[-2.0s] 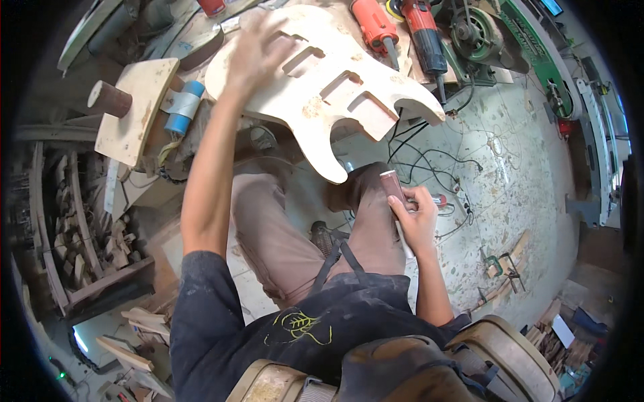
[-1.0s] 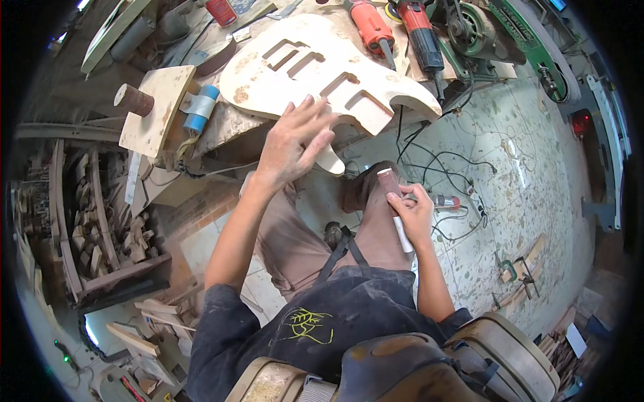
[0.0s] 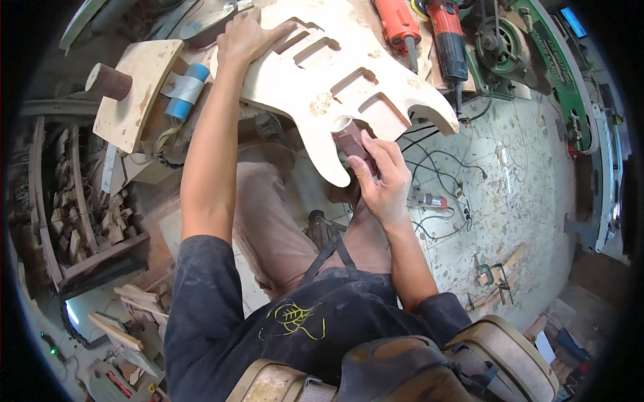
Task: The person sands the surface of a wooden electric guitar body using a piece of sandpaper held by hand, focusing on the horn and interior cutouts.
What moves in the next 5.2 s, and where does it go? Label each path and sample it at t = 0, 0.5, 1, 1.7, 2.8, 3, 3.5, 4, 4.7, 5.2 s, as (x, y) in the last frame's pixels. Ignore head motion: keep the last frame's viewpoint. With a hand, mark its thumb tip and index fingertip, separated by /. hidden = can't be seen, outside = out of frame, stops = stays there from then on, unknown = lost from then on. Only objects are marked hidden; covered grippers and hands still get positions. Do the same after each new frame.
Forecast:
white pipe wrapped in brown sandpaper: (357, 151) (351, 146) (345, 136) (347, 156) (343, 152) (347, 161) (345, 148) (345, 146) (344, 149) (344, 151)
right hand: (349, 157)/(361, 134) (346, 159)/(358, 137) (343, 143)/(352, 120) (344, 155)/(353, 133) (345, 168)/(348, 142) (342, 166)/(347, 141) (342, 149)/(351, 128) stops

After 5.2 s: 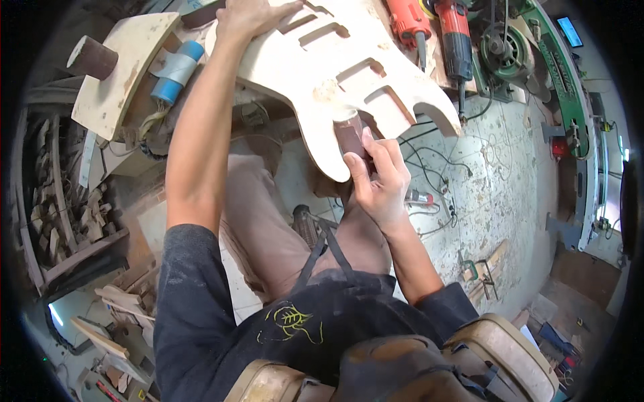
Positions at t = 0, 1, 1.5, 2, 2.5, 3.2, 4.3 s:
white pipe wrapped in brown sandpaper: (354, 144) (352, 150) (357, 155) (354, 141) (357, 133) (367, 132) (364, 156)
right hand: (351, 142)/(363, 121) (349, 153)/(359, 128) (347, 159)/(356, 138) (350, 148)/(366, 125) (350, 138)/(369, 117) (359, 139)/(380, 120) (358, 157)/(374, 139)

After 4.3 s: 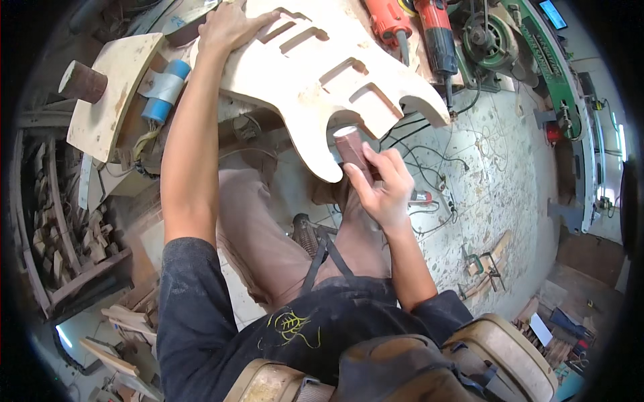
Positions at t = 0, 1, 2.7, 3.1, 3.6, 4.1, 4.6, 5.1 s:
white pipe wrapped in brown sandpaper: (356, 160) (348, 122) (387, 213) (381, 212) (385, 212) (350, 142) (342, 122) (344, 131)
left hand: (276, 15)/outside (279, 15)/outside (287, 24)/outside (337, 194)/(344, 163) (281, 95)/(288, 46) (282, 8)/outside (290, 12)/outside (294, 9)/outside
right hand: (350, 162)/(365, 142) (338, 129)/(358, 105) (377, 215)/(390, 202) (375, 212)/(382, 200) (381, 211)/(387, 199) (345, 150)/(359, 127) (335, 136)/(348, 114) (337, 138)/(352, 116)

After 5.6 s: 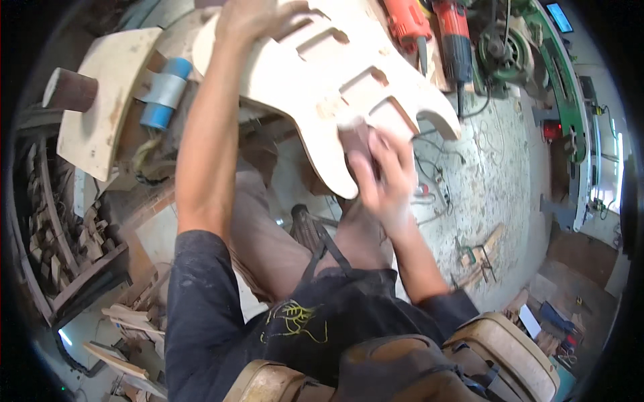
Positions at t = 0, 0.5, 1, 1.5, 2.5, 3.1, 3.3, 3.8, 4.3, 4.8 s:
white pipe wrapped in brown sandpaper: (360, 150) (359, 153) (355, 159) (357, 158) (358, 140) (361, 137) (381, 157) (382, 160) (380, 168) (355, 136)
right hand: (350, 153)/(365, 131) (353, 154)/(367, 130) (348, 160)/(362, 137) (349, 157)/(363, 133) (351, 148)/(367, 129) (355, 151)/(372, 135) (373, 160)/(392, 144) (373, 161)/(393, 147) (368, 166)/(390, 153) (348, 156)/(366, 135)

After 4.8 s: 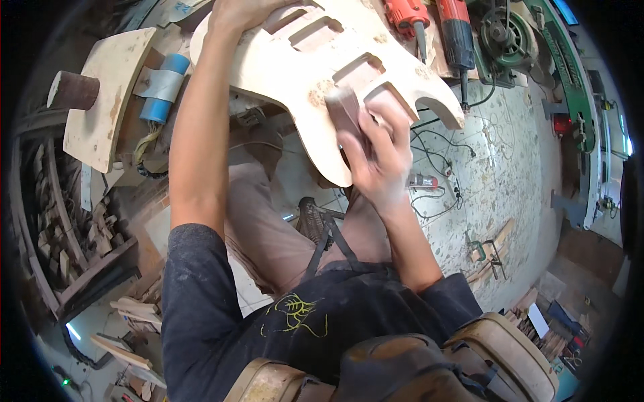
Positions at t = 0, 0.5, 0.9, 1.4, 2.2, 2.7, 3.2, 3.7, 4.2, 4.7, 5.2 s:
white pipe wrapped in brown sandpaper: (351, 123) (348, 119) (362, 167) (353, 172) (344, 159) (343, 146) (346, 145) (342, 150) (347, 164) (375, 204) (380, 205)
left hand: (295, 0)/outside outside outside (293, 0)/outside outside outside outside (303, 2)/outside outside (332, 115)/(346, 79) (324, 120)/(320, 76)
right hand: (346, 143)/(362, 121) (346, 144)/(360, 121) (359, 173)/(365, 151) (351, 185)/(358, 164) (340, 166)/(348, 144) (341, 155)/(350, 135) (339, 144)/(349, 126) (343, 147)/(355, 129) (348, 171)/(361, 153) (373, 202)/(378, 192) (379, 200)/(380, 193)

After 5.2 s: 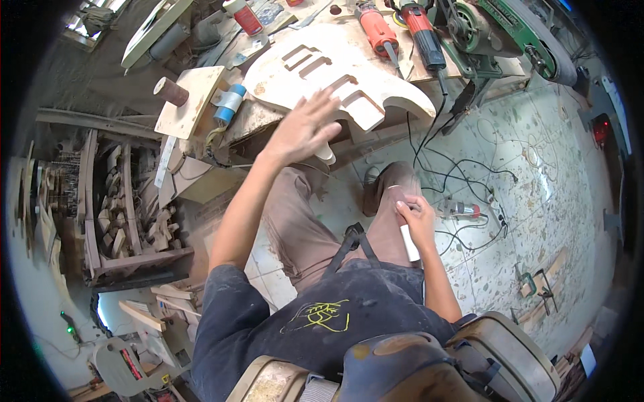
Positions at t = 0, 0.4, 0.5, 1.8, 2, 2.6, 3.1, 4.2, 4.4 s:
unfinished wooden electric guitar body: (327, 77) (327, 77) (326, 77) (312, 99) (313, 98) (313, 98) (314, 98) (330, 106) (335, 105)
white pipe wrapped in brown sandpaper: (402, 211) (412, 211) (410, 209) (413, 217) (410, 220) (347, 214) (371, 178) (382, 120) (387, 132)
left hand: (330, 122)/(328, 96) (327, 129)/(298, 117) (333, 139)/(305, 125) (295, 153)/(295, 122) (294, 170)/(302, 156) (343, 204)/(347, 197) (348, 136)/(341, 107) (345, 36)/(330, 28) (348, 35)/(332, 26)
right hand: (400, 205)/(403, 201) (413, 201)/(412, 203) (412, 197)/(411, 199) (413, 201)/(413, 206) (411, 204)/(410, 206) (350, 220)/(352, 200) (374, 185)/(381, 167) (382, 130)/(388, 112) (387, 135)/(393, 119)

